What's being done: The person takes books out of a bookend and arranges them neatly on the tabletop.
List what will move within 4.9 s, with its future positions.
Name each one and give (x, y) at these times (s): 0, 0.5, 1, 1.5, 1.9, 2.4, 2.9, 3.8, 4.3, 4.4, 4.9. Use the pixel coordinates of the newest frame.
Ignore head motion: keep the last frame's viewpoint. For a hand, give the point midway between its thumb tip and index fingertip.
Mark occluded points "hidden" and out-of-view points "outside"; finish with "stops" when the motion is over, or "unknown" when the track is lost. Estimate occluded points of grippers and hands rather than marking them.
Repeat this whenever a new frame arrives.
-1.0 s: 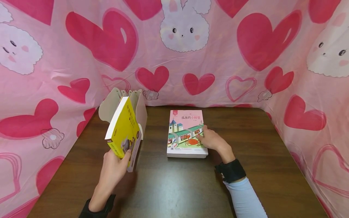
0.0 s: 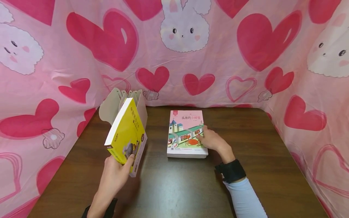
yellow paperback book: (128, 135) (132, 133) (136, 130) (140, 127) (142, 125) (143, 124) (143, 124) (148, 123) (153, 124) (154, 124) (157, 125)
left hand: (131, 150) (134, 148) (138, 145) (139, 141) (142, 139) (141, 136) (140, 135) (144, 133) (148, 132) (149, 131) (151, 130)
right hand: (201, 132) (201, 132) (201, 132) (202, 132) (202, 132) (201, 132) (195, 128) (178, 127) (176, 125) stops

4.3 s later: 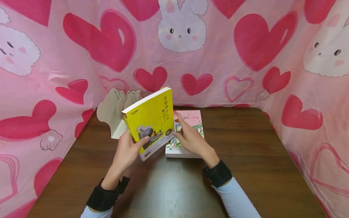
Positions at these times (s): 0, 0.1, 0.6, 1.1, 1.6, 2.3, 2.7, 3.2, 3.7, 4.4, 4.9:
yellow paperback book: (151, 124) (152, 124) (155, 125) (156, 125) (158, 124) (159, 123) (161, 122) (166, 120) (169, 119) (174, 120) (177, 122)
left hand: (146, 133) (148, 132) (149, 131) (149, 129) (146, 127) (146, 125) (148, 124) (151, 123) (152, 121) (156, 121) (160, 122)
right hand: (174, 125) (174, 124) (172, 123) (173, 124) (174, 123) (175, 123) (175, 123) (181, 121) (183, 121) (186, 123) (188, 125)

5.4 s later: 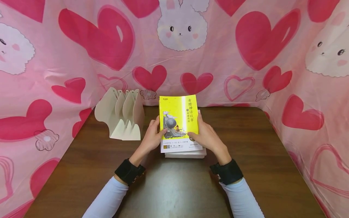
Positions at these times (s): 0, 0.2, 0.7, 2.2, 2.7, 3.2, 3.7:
yellow paperback book: (179, 123) (180, 123) (182, 125) (185, 128) stops
left hand: (163, 122) (164, 123) (167, 124) (171, 128) stops
right hand: (191, 124) (193, 124) (194, 128) (193, 133) (194, 135) (194, 136) (202, 130)

